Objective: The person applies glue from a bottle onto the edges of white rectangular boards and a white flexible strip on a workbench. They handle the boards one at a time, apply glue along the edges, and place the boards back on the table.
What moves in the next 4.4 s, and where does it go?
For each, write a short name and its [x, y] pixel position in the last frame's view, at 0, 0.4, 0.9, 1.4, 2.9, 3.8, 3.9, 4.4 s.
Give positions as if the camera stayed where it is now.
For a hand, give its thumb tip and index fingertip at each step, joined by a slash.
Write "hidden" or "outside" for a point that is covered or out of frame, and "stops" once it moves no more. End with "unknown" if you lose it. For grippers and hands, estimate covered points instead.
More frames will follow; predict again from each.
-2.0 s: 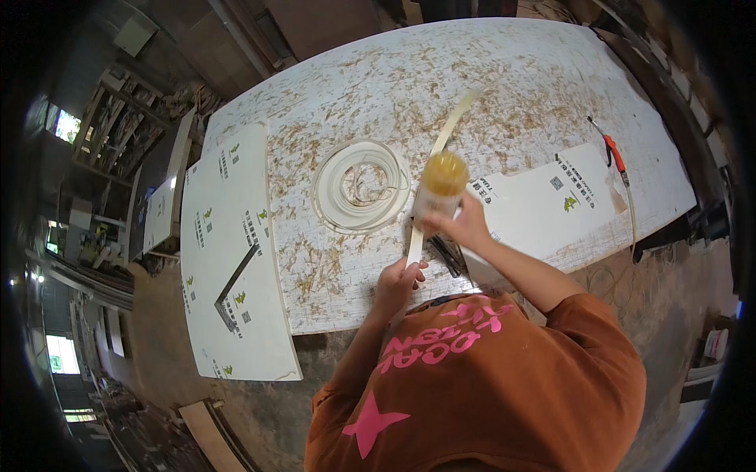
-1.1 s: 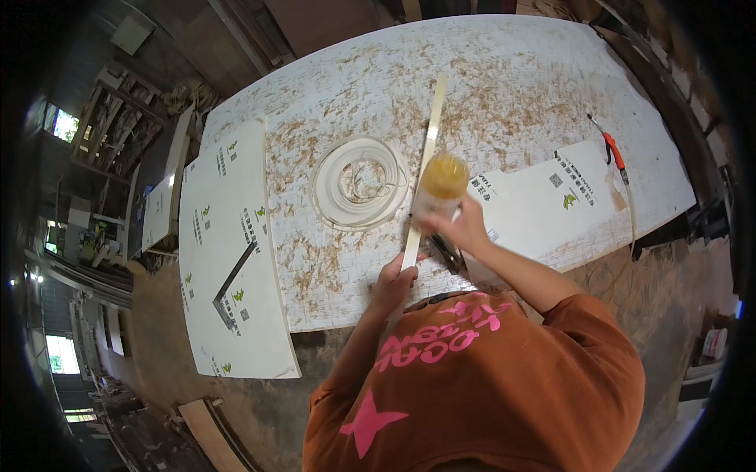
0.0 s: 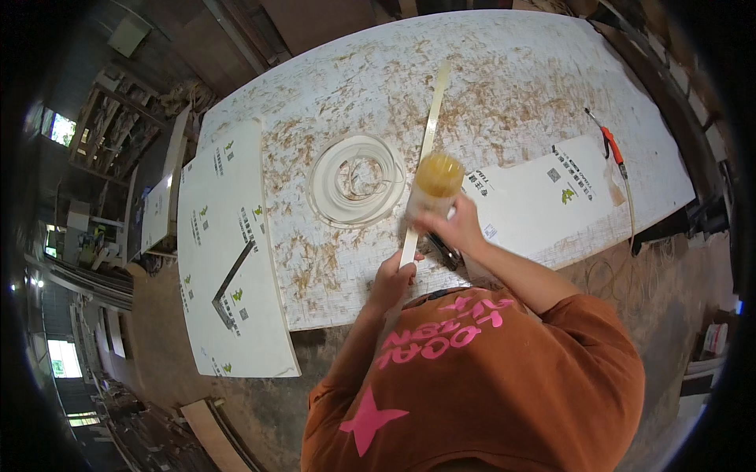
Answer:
plastic bottle of amber glue: [435, 190] [438, 181] [437, 191] [423, 216] [432, 215] [435, 219] [436, 218] [433, 228]
white flexible edge-banding strip: [425, 150] [443, 138] [439, 153] [430, 168] [435, 163] [434, 161] [434, 161] [434, 170]
left hand: [412, 264]/[419, 262] [416, 260]/[422, 265] [420, 257]/[426, 258] [419, 263]/[427, 265] [423, 264]/[427, 271] [429, 264]/[433, 267] [429, 267]/[434, 268] [430, 281]/[437, 282]
right hand: [423, 219]/[430, 192] [421, 215]/[431, 189] [427, 215]/[439, 193] [415, 225]/[425, 200] [421, 232]/[428, 203] [424, 241]/[428, 209] [427, 236]/[433, 207] [423, 245]/[430, 219]

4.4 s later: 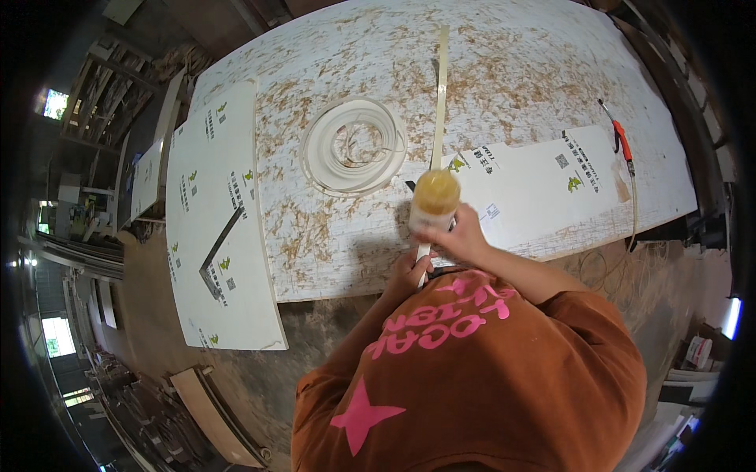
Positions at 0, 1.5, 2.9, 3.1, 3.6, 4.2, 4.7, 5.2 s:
plastic bottle of amber glue: [435, 203] [442, 195] [441, 205] [492, 169] [602, 192] [632, 224] [619, 173] [621, 176]
white flexible edge-banding strip: [438, 142] [441, 141] [446, 137] [447, 147] [504, 98] [571, 30] stops
white notched board: [539, 191] [539, 191] [539, 191] [539, 191] [539, 191] [539, 191] [520, 196] [523, 194]
left hand: [426, 258]/[433, 259] [417, 266]/[424, 266] [419, 261]/[425, 258] [422, 258]/[428, 252] [490, 189]/[493, 189] [547, 114]/[528, 95] [421, 175]/[407, 178] [419, 163]/[410, 169]
right hand: [423, 221]/[431, 193] [425, 228]/[432, 204] [429, 225]/[436, 197] [478, 185]/[487, 173] [595, 193]/[594, 188] [635, 222]/[626, 217] [618, 172]/[614, 170] [622, 174]/[615, 173]

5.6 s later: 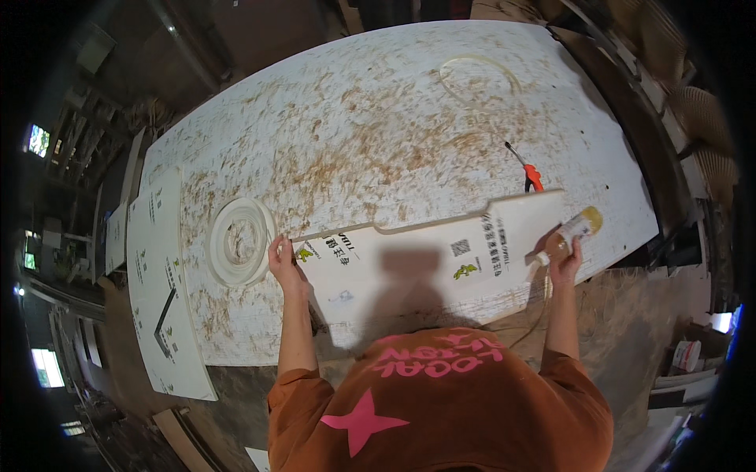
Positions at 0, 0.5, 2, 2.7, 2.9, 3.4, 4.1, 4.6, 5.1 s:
plastic bottle of amber glue: [569, 235] [627, 249] [325, 266] [324, 273] [301, 287] [455, 265] [425, 276] [340, 282] [411, 263]
white notched board: [425, 265] [439, 283] [458, 292] [463, 292] [455, 291] [447, 298] [439, 297] [459, 296] [438, 298]
left hand: [286, 242]/[283, 239] [332, 279]/[318, 267] [353, 294]/[343, 282] stops
right hand: [577, 239]/[566, 227] [630, 263]/[618, 227] [311, 300]/[326, 273] [309, 301]/[324, 276] [298, 309]/[306, 285] [426, 279]/[451, 253] [391, 299]/[409, 280] [348, 300]/[364, 287] [371, 285]/[406, 268]

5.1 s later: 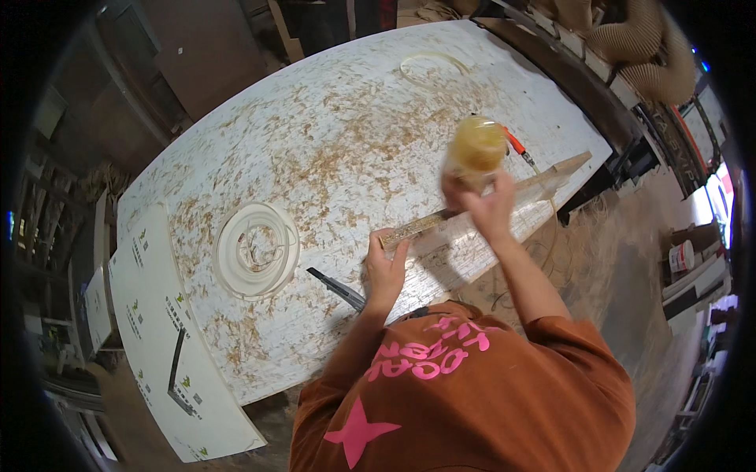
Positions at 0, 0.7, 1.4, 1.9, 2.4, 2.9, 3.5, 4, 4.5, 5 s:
plastic bottle of amber glue: [472, 159] [384, 206] [508, 163] [517, 154] [417, 184] [484, 166] [508, 154] [526, 180] [523, 184] [517, 182]
white notched board: [472, 230] [485, 220] [471, 229] [474, 230] [483, 223] [460, 236] [470, 230] [466, 231] [459, 235] [453, 238]
left hand: [404, 242]/[390, 234] [400, 242]/[389, 233] [398, 240]/[385, 233] [396, 240]/[382, 233] [396, 240]/[382, 233] [393, 244]/[381, 234] [393, 243]/[380, 236] [376, 251]/[364, 241] [373, 255]/[361, 245] [370, 256]/[359, 249]
right hand: [444, 192]/[468, 168] [398, 234]/[409, 207] [474, 190]/[496, 169] [498, 169]/[517, 154] [420, 209]/[440, 183] [465, 191]/[485, 170] [489, 172]/[504, 160] [519, 178]/[517, 175] [515, 182]/[515, 180] [509, 182]/[510, 180]

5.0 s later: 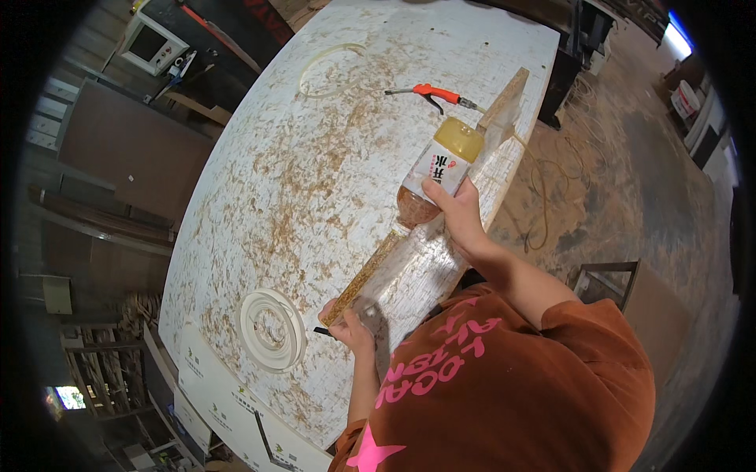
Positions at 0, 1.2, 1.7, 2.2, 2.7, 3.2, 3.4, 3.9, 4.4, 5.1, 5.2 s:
plastic bottle of amber glue: [438, 171] [416, 174] [421, 177] [408, 182] [388, 184] [484, 141] [464, 165] [454, 181] [471, 165] [446, 165] [430, 185]
white notched board: [419, 245] [414, 247] [418, 245] [420, 242] [420, 246] [426, 227] [413, 247] [410, 257] [428, 228] [427, 237] [427, 238]
left hand: [345, 308]/[335, 304] [341, 309]/[330, 304] [344, 307]/[336, 302] [345, 306]/[335, 300] [347, 307]/[337, 302] [344, 315]/[337, 313] [345, 319]/[335, 318] [344, 318]/[336, 320] [351, 309]/[343, 308] [357, 303]/[345, 300] [356, 302]/[345, 300]
right hand: [425, 181]/[431, 170] [400, 204]/[422, 173] [401, 211]/[424, 175] [398, 216]/[419, 182] [390, 210]/[412, 181] [458, 162]/[469, 142] [445, 189]/[449, 169] [444, 194]/[444, 182] [442, 206]/[461, 168] [432, 195]/[450, 160] [424, 206]/[439, 170]

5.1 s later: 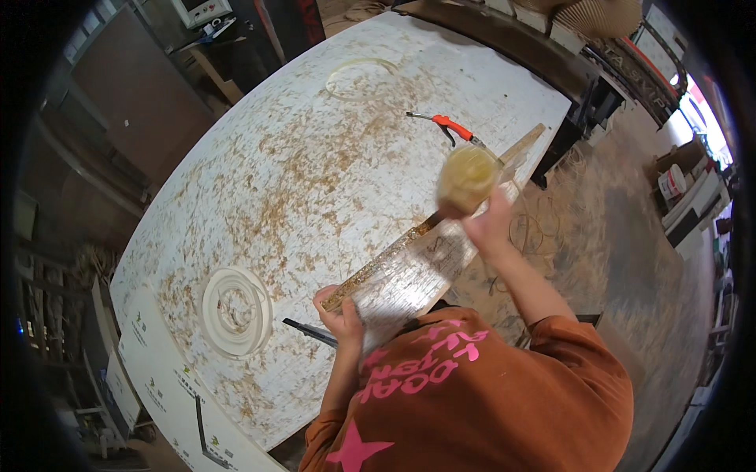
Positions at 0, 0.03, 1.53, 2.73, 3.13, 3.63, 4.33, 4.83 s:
plastic bottle of amber glue: [468, 182] [451, 195] [436, 190] [507, 129] [529, 127] [545, 128] [548, 123] [547, 130]
white notched board: [428, 245] [428, 246] [428, 247] [394, 237] [402, 193] [488, 142] [535, 114] [532, 116]
left hand: [347, 295]/[333, 291] [346, 294]/[333, 291] [346, 297]/[333, 293] [216, 349]/[174, 296] [190, 197]/[155, 148] outside outside outside
right hand: [448, 204]/[472, 178] [440, 212]/[463, 183] [435, 207]/[451, 185] [489, 146]/[506, 126] [507, 136]/[525, 126] [532, 131]/[546, 128] [531, 134]/[551, 129] [533, 139]/[551, 132]

